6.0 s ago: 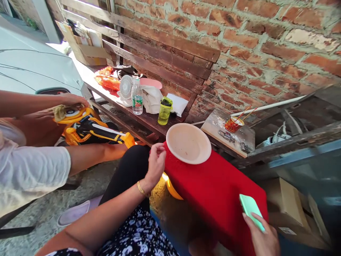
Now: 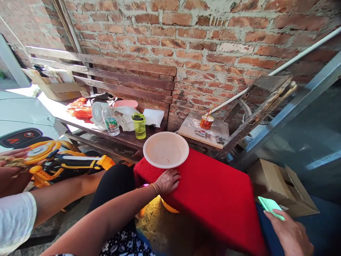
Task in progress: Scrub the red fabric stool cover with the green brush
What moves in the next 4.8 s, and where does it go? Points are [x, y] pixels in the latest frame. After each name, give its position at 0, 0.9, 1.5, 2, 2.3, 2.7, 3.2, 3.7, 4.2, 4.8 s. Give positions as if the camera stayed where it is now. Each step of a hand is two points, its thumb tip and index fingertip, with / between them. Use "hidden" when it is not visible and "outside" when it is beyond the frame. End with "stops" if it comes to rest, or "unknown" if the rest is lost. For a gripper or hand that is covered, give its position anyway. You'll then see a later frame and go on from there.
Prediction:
mint green scrub brush: hidden [241, 192] [276, 222] [209, 189] [210, 192] [212, 195] [220, 201] [230, 208] [234, 210] [279, 236]

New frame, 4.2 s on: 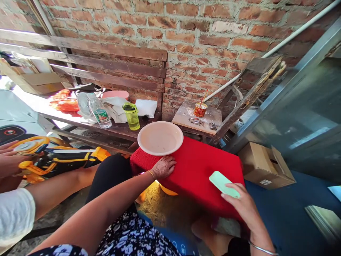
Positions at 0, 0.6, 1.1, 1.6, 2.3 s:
mint green scrub brush: [224, 186] [262, 202] [249, 213] [204, 169] [236, 180]
right hand: [226, 194]/[226, 188] [258, 207]/[260, 203] [252, 224]/[248, 214] [204, 176]/[204, 171] [233, 183]/[235, 184]

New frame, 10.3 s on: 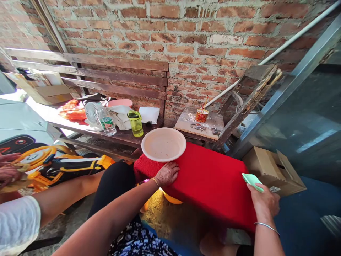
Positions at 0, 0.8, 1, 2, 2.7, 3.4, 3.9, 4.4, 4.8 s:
mint green scrub brush: [254, 183] [234, 182] [256, 190] [246, 185] [267, 200] [247, 194] [216, 183] [208, 177] [202, 172]
right hand: [248, 181]/[252, 184] [233, 186]/[235, 186] [251, 189]/[256, 192] [243, 189]/[246, 188] [261, 197]/[265, 199] [246, 198]/[248, 196] [218, 189]/[219, 184] unknown

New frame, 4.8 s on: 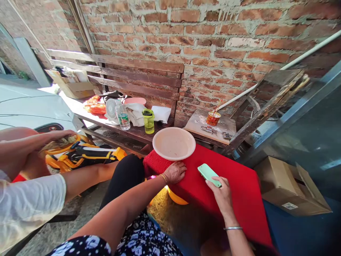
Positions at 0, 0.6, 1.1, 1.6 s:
mint green scrub brush: [210, 176] [200, 173] [229, 176] [227, 180]
right hand: [209, 179]/[212, 179] [196, 176]/[197, 169] [223, 176]/[226, 173] [223, 180]/[226, 177]

